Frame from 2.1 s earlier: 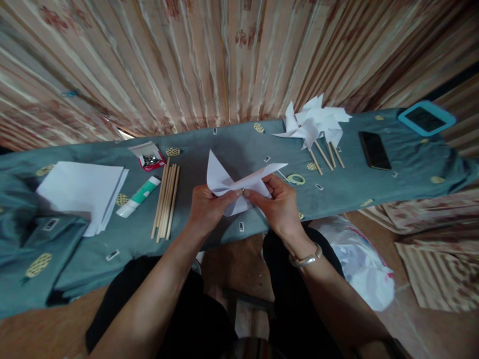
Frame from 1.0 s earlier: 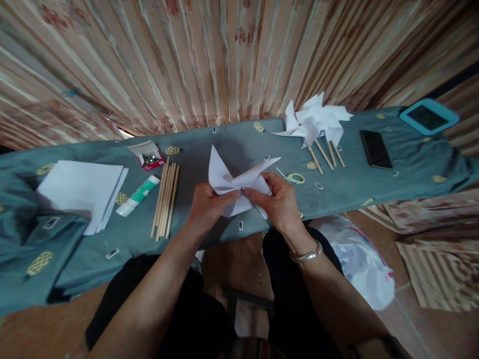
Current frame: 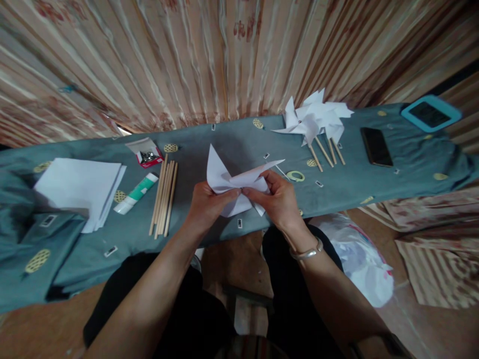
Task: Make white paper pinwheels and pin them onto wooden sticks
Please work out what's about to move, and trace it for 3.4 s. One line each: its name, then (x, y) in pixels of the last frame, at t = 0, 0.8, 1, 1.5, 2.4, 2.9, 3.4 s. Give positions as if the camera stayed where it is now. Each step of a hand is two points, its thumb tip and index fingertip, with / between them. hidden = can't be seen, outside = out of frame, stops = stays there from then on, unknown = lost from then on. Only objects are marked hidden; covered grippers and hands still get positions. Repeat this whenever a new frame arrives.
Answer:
white paper pinwheel with metal pin: (240, 186) (237, 189) (245, 189) (245, 192) (263, 211) stops
thin wooden stick: (171, 199) (171, 199) (171, 199) (174, 200) (227, 199) (231, 202) (231, 203)
left hand: (241, 192)/(237, 187) (230, 192)/(227, 186) (186, 176)/(194, 176) (176, 194)/(179, 189) (221, 203)/(225, 211) (227, 199)/(227, 210) (224, 205)/(226, 208)
right hand: (241, 191)/(249, 182) (240, 193)/(248, 187) (249, 193)/(256, 184) (249, 195)/(256, 187) (274, 208)/(267, 198) (270, 211)/(267, 198) (274, 209)/(269, 196)

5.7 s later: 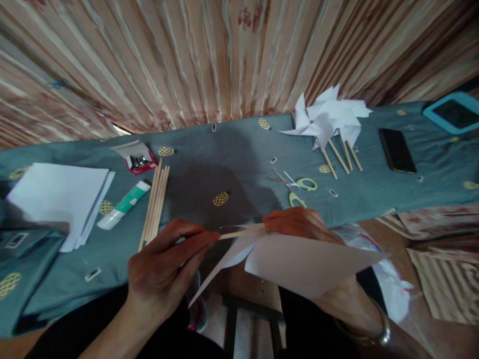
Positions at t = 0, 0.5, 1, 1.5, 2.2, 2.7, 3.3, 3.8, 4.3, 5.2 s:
white paper pinwheel with metal pin: (277, 257) (272, 253) (247, 213) (244, 195) (246, 203) (250, 206) (248, 207) (243, 206) (237, 205) (220, 167)
thin wooden stick: (228, 235) (226, 236) (220, 221) (217, 216) (217, 223) (220, 227) (220, 232) (218, 231) (214, 232) (198, 208)
left hand: (204, 243)/(219, 239) (205, 247)/(218, 239) (215, 224)/(222, 220) (213, 223)/(220, 229) (216, 229)/(223, 235) (219, 234)/(221, 246) (219, 237)/(213, 259) (215, 239)/(210, 259) (212, 240)/(208, 259) (198, 218)/(209, 217)
right hand: (279, 257)/(266, 233) (274, 249)/(263, 232) (264, 209)/(254, 205) (252, 193)/(248, 193) (255, 198)/(250, 196) (259, 201)/(254, 200) (258, 201)/(257, 204) (253, 201)/(251, 204) (244, 207)/(248, 203) (266, 157)/(272, 135)

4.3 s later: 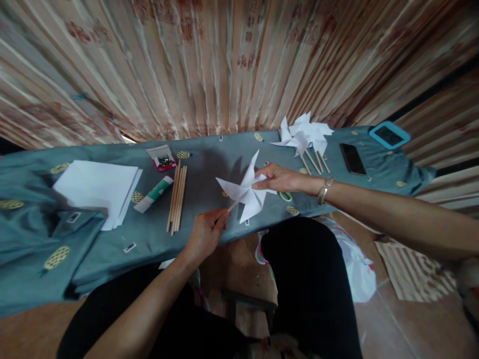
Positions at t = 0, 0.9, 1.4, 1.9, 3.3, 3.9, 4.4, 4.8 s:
white paper pinwheel with metal pin: (245, 190) (235, 163) (229, 147) (229, 138) (242, 148) (245, 149) (238, 149) (242, 155)
thin wooden stick: (230, 209) (219, 192) (222, 181) (228, 181) (235, 187) (237, 190) (233, 189) (235, 194)
left hand: (229, 214)/(225, 229) (221, 196)/(225, 200) (228, 184)/(231, 186) (234, 179)/(234, 178) (238, 192)/(234, 189) (242, 192)/(239, 189) (237, 193)/(232, 189) (237, 198)/(234, 195)
right hand: (250, 192)/(252, 190) (266, 156)/(268, 144) (241, 188)/(240, 193) (222, 209)/(223, 210) (258, 168)/(257, 177) (244, 178)/(240, 187) (267, 165)/(262, 178) (278, 160)/(280, 155)

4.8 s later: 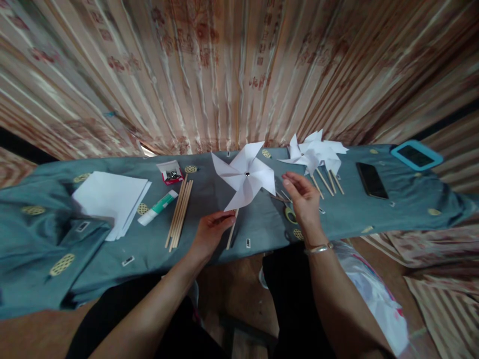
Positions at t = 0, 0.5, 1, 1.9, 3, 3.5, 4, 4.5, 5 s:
white paper pinwheel with metal pin: (246, 174) (247, 174) (245, 173) (244, 171) (243, 171) (249, 173) (258, 171) (259, 167) (262, 169)
thin wooden stick: (237, 213) (236, 214) (236, 211) (236, 210) (234, 210) (239, 212) (245, 209) (249, 207) (250, 210)
left hand: (239, 218)/(236, 214) (237, 218)/(235, 214) (238, 217)/(235, 213) (238, 216)/(235, 213) (236, 215)/(233, 211) (240, 217)/(237, 213) (249, 213)/(244, 210) (252, 213)/(246, 209) (253, 216)/(247, 211)
right hand: (283, 181)/(287, 175) (271, 188)/(275, 181) (266, 192)/(269, 187) (256, 198)/(258, 206) (268, 192)/(264, 201) (284, 181)/(282, 179) (285, 177)/(280, 180) (298, 173)/(287, 180) (295, 175)/(291, 179)

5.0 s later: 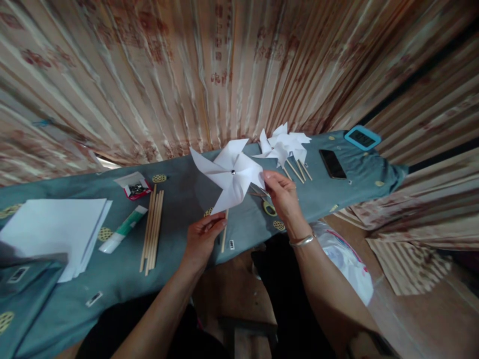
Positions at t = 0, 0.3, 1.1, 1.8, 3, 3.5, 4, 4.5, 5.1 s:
right hand: (264, 174)/(262, 177) (260, 180)/(261, 182) (248, 193)/(249, 203) (236, 202)/(238, 211) (272, 178)/(271, 183) (254, 185)/(256, 181) (253, 187)/(255, 184) (249, 192)/(250, 189) (244, 196)/(246, 195)

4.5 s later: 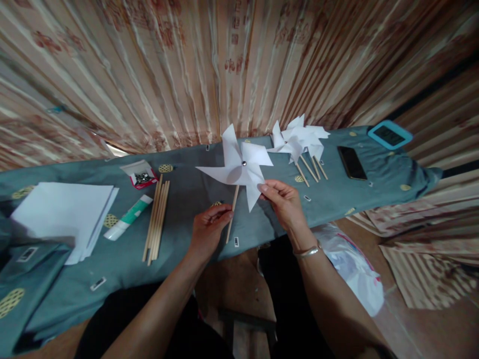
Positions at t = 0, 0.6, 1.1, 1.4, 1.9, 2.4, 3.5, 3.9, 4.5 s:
right hand: (259, 187)/(260, 184) (254, 192)/(255, 190) (251, 194)/(251, 194) (250, 195)/(250, 196) (248, 198)/(246, 198) (277, 182)/(277, 185) (272, 183)/(271, 185) (266, 186)/(266, 192) (256, 194)/(257, 204)

